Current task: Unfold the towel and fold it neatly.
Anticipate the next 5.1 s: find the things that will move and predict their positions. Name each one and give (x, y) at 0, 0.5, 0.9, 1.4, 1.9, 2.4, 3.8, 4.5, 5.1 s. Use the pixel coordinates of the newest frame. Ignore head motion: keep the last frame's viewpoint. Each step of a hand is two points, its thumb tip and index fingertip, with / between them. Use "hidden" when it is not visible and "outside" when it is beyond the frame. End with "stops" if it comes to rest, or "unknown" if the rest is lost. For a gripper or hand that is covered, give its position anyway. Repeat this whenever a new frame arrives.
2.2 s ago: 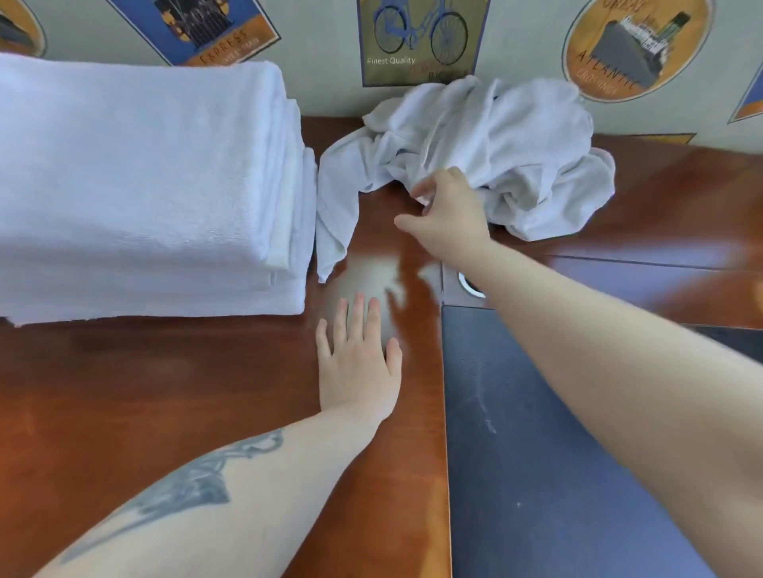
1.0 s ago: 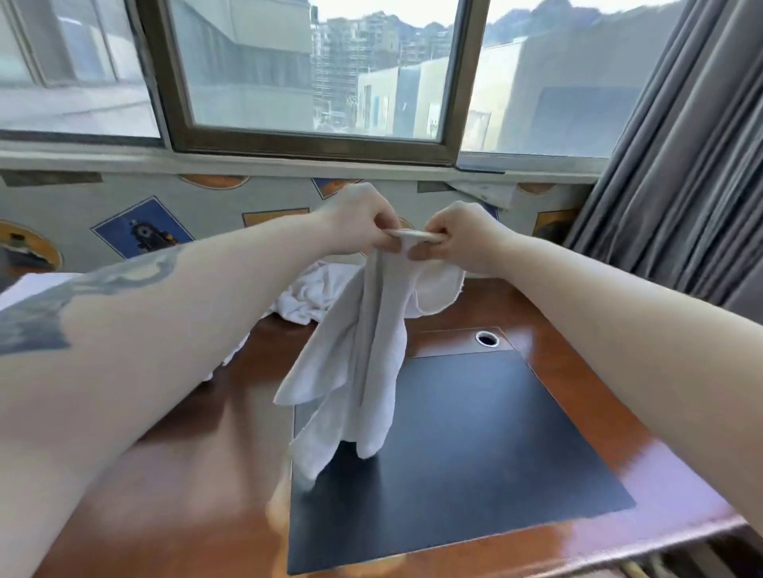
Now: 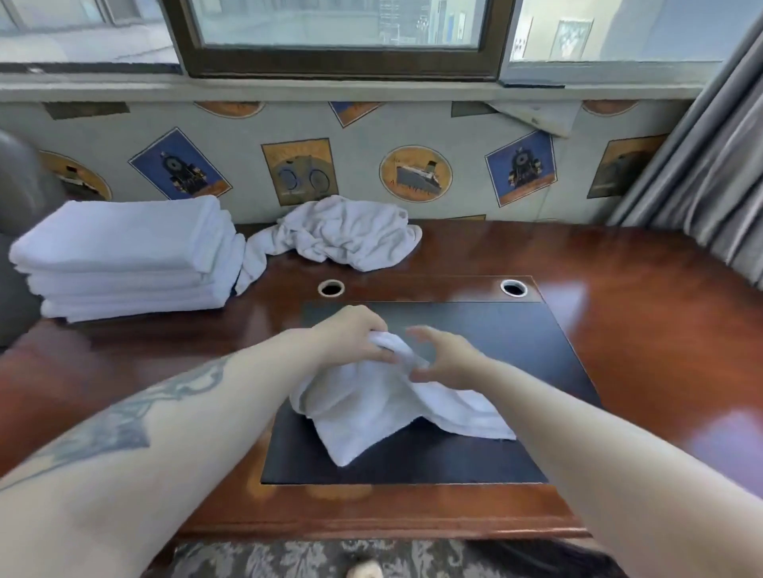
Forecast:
white hand towel: (376, 399) (393, 276) (385, 298) (367, 366) (367, 376) (446, 357) (485, 360) (437, 366) (415, 363)
left hand: (397, 359)/(367, 354) (349, 213)/(328, 204) (316, 315)/(320, 316) (421, 401)/(434, 390) (444, 346)/(441, 351) (538, 403)/(540, 401) (485, 415)/(462, 381) (282, 403)/(284, 379) (310, 335)/(329, 323)
right hand: (413, 379)/(410, 350) (469, 207)/(468, 205) (456, 338)/(445, 341) (464, 393)/(453, 376) (449, 340)/(447, 334) (535, 396)/(535, 393) (487, 398)/(464, 387) (356, 388)/(353, 369) (346, 350)/(350, 340)

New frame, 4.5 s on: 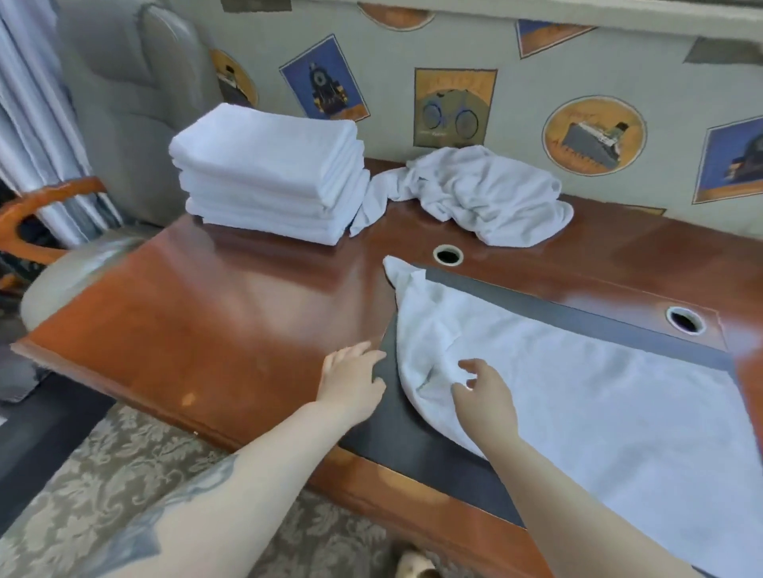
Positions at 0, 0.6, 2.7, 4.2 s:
white hand towel: (572, 399) (537, 380) (441, 368) (551, 416)
left hand: (378, 373)/(384, 346) (420, 305)/(444, 296) (567, 555)/(587, 553) (707, 381)/(741, 405)
right hand: (461, 385)/(461, 360) (453, 331)/(460, 321) outside outside

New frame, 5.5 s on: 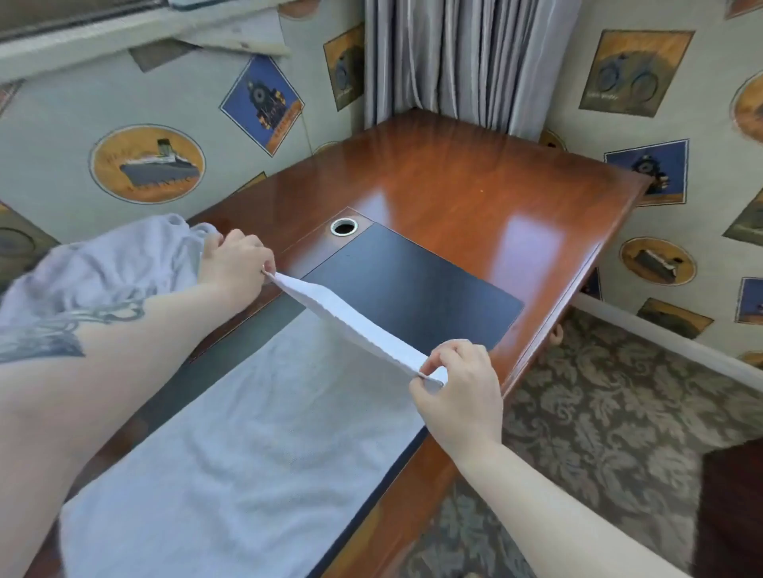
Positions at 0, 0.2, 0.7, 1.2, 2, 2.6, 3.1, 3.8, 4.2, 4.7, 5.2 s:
white hand towel: (268, 423) (248, 448) (199, 514) (195, 526) (186, 545) (206, 516) (231, 522) (224, 489) (274, 490) (278, 496) (274, 486)
left hand: (259, 268)/(269, 273) (232, 291)/(239, 294) (68, 404)/(79, 405) (23, 509)/(33, 523) (117, 552)/(136, 541) (248, 557)/(237, 522) (178, 456)/(154, 433) (150, 469)/(137, 437) (225, 434)/(202, 402) (174, 465)/(126, 459) (166, 478)/(135, 458)
right hand: (422, 379)/(426, 378) (376, 415)/(378, 415) outside outside outside (327, 519)/(320, 476) (194, 449)/(178, 420) (245, 392)/(223, 375) (337, 476)/(341, 424) (218, 426)/(199, 397) (283, 389)/(278, 357)

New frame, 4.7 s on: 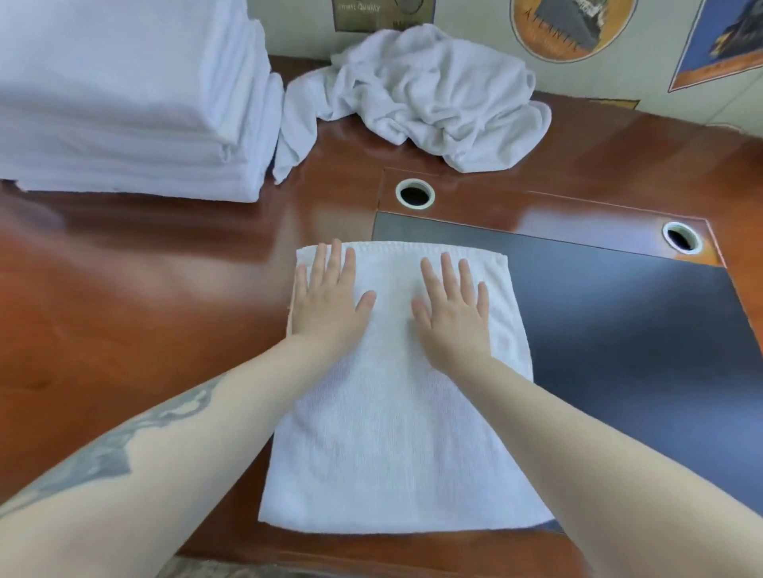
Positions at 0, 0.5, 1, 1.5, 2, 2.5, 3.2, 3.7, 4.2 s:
white hand towel: (399, 393) (396, 378) (396, 378) (400, 386) (418, 475) (439, 450) (423, 387) (423, 387) (430, 385)
left hand: (368, 288)/(344, 247) (352, 290)/(347, 252) (281, 502)/(255, 450) (300, 523)/(297, 510) outside (349, 381)/(350, 404) (411, 347)/(405, 312) (267, 364)/(250, 332) (368, 421)/(366, 424)
right hand: (420, 297)/(427, 258) (484, 323)/(503, 292) (530, 513)/(559, 469) (514, 549)/(507, 540) outside (574, 428)/(547, 420) (409, 361)/(416, 319) (561, 407)/(584, 390) (501, 435)/(503, 453)

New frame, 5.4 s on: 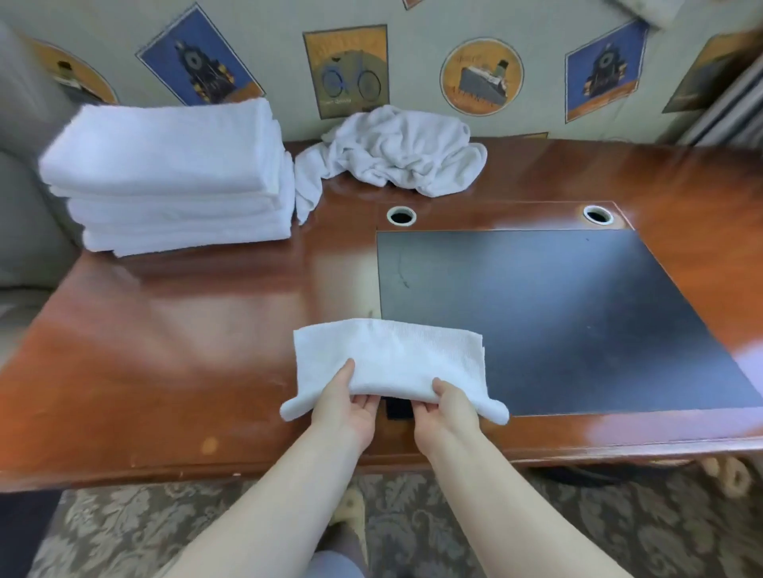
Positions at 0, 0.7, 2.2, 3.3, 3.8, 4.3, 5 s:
white hand towel: (391, 361) (161, 147) (187, 155) stops
white towel: (399, 151) (399, 151) (399, 151) (399, 151) (399, 151) (397, 157) (394, 228)
left hand: (362, 358)/(356, 361) (35, 101)/(72, 116) (124, 135)/(117, 111) (310, 200)/(313, 167) (342, 226)/(331, 208) (341, 224)/(331, 210) (354, 237)/(349, 240)
right hand: (427, 379)/(436, 373) (140, 110)/(170, 123) (133, 150)/(136, 119) (344, 182)/(357, 182) (394, 199)/(398, 164) (390, 202)/(392, 189) (353, 263)/(365, 278)

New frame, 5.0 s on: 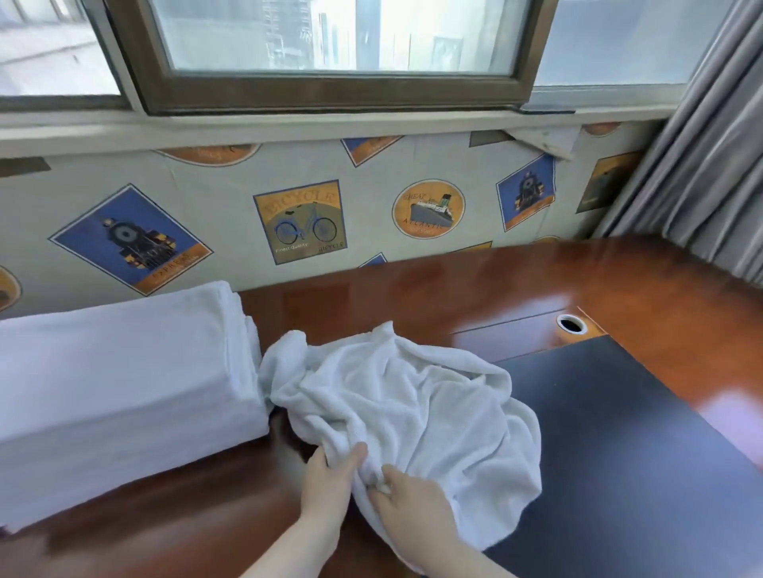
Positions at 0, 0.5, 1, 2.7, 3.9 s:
white towel: (411, 423) (398, 576) outside (644, 563) (705, 552)
left hand: (368, 447)/(360, 448) (372, 524)/(371, 506) (401, 505)/(408, 508) (580, 411)/(608, 406) (531, 414)/(530, 466)
right hand: (371, 482)/(393, 503) (442, 486)/(394, 502) (637, 440)/(591, 450) outside/(713, 447) outside/(760, 415)

